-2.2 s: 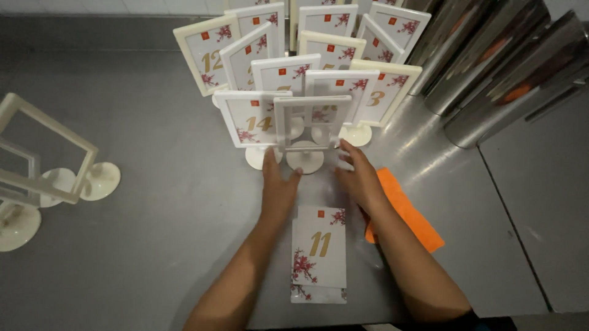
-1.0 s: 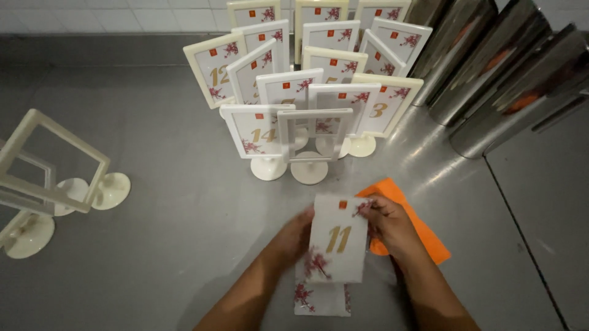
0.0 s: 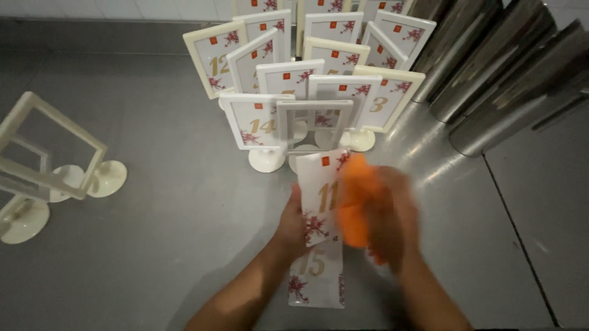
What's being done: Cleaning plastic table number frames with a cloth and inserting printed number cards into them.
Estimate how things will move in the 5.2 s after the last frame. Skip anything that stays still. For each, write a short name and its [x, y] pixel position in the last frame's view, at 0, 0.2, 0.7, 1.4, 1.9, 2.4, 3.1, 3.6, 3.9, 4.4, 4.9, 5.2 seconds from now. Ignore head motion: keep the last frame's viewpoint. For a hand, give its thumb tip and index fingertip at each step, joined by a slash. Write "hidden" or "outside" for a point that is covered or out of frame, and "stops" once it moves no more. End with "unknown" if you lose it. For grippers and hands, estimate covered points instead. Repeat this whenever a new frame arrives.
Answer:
number 11 card with pink blossoms: [326, 197] [334, 173] [336, 173] [319, 172] [319, 171] [319, 171] [313, 178] [313, 176] [312, 176] [305, 173] stops
orange cloth: [357, 202] [317, 196] [327, 185] [319, 192] [313, 197] [312, 198] [325, 187] [312, 194] [308, 204] [302, 212] [300, 212] [325, 188]
left hand: [295, 181]/[337, 178] [304, 176]/[336, 166] [298, 182]/[330, 174] [287, 170]/[325, 166] [285, 172]/[328, 170] [282, 175]/[325, 175] [280, 170]/[324, 161] [278, 168]/[322, 159] [277, 168]/[320, 158] [269, 168]/[308, 156] stops
right hand: [372, 194]/[376, 171] [316, 224]/[311, 190] [329, 204]/[323, 182] [325, 205]/[316, 186] [321, 215]/[309, 196] [318, 218]/[308, 198] [334, 205]/[325, 184] [324, 208]/[310, 195] [316, 217]/[303, 202] [314, 227]/[298, 211] [312, 227]/[296, 213] [332, 211]/[321, 190]

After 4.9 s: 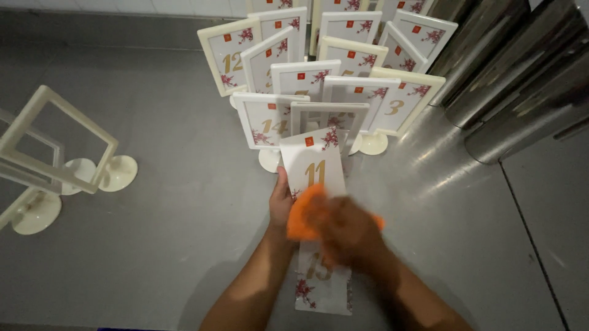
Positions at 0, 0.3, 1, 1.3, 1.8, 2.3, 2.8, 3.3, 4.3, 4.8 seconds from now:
number 11 card with pink blossoms: [315, 172] [314, 174] [330, 187] [330, 182] [338, 183] [319, 179] [322, 179] [333, 189] [338, 192] [337, 179]
orange cloth: [311, 214] [338, 191] [357, 180] [392, 199] [414, 206] [414, 206] [386, 186] [356, 182] [360, 179] [338, 196]
left hand: [278, 167]/[315, 156] [280, 166]/[318, 153] [315, 179]/[341, 182] [318, 184]/[332, 181] [330, 184]/[310, 156] [287, 169]/[328, 160] [289, 170]/[329, 158] [308, 182]/[342, 176] [327, 191]/[343, 186] [308, 178]/[342, 179]
right hand: [323, 229]/[307, 215] [344, 214]/[333, 193] [365, 198]/[360, 176] [385, 191]/[394, 172] [343, 214]/[352, 207] [357, 194]/[358, 181] [389, 188]/[388, 167] [353, 204]/[347, 180] [367, 200]/[359, 176] [347, 215]/[335, 192]

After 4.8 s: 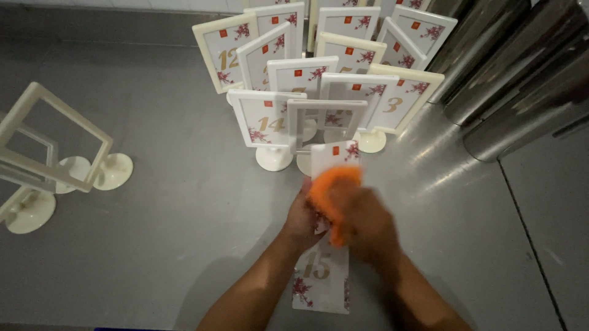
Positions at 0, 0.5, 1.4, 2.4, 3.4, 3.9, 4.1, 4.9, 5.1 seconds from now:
number 11 card with pink blossoms: [335, 177] [326, 177] [327, 177] [311, 172] [371, 190] [382, 197] stops
orange cloth: [335, 195] [315, 212] [320, 215] [336, 192] [423, 222] stops
white plastic frame stand: [325, 126] [325, 126] [325, 126] [325, 126] [325, 126] [325, 126] [322, 130] [335, 169] [340, 172]
left hand: [306, 176]/[340, 176] [294, 172]/[334, 170] [289, 168]/[334, 164] [299, 170]/[322, 167] [336, 194]/[335, 194] [299, 166]/[282, 139] [299, 163]/[282, 138] [304, 169]/[301, 172] [310, 171]/[304, 173]
right hand: [345, 213]/[333, 190] [329, 230]/[314, 211] [332, 229]/[317, 214] [343, 220]/[331, 194] [388, 181]/[398, 158] [368, 173]/[391, 140] [350, 159]/[361, 130] [344, 188]/[346, 181] [350, 185]/[351, 181]

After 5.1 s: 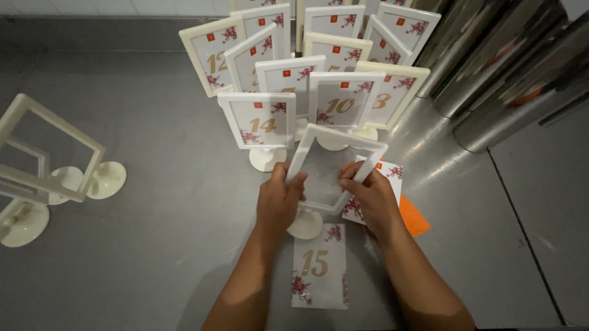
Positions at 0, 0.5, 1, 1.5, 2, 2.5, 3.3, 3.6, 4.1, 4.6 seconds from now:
number 11 card with pink blossoms: [377, 191] [377, 191] [375, 195] [431, 136] [417, 139] [383, 160] [354, 171] [340, 167] [327, 173] [329, 154]
white plastic frame stand: [331, 171] [339, 176] [325, 166] [317, 171] [331, 185] [334, 189] [336, 183] [334, 176] [328, 173] [330, 151]
left hand: [303, 172]/[298, 174] [312, 177]/[302, 180] [300, 172]/[297, 170] [292, 176]/[288, 176] [307, 189]/[299, 188] [309, 194]/[300, 189] [309, 189]/[304, 185] [306, 181]/[307, 169] [305, 184]/[306, 173] [299, 172]/[292, 165]
right hand: [343, 183]/[344, 179] [356, 175]/[357, 173] [389, 181]/[404, 152] [450, 151]/[463, 140] [442, 150]/[456, 144] [413, 158]/[421, 150] [386, 165]/[393, 146] [353, 177]/[350, 160] [342, 185]/[342, 175] [346, 174]/[346, 162]

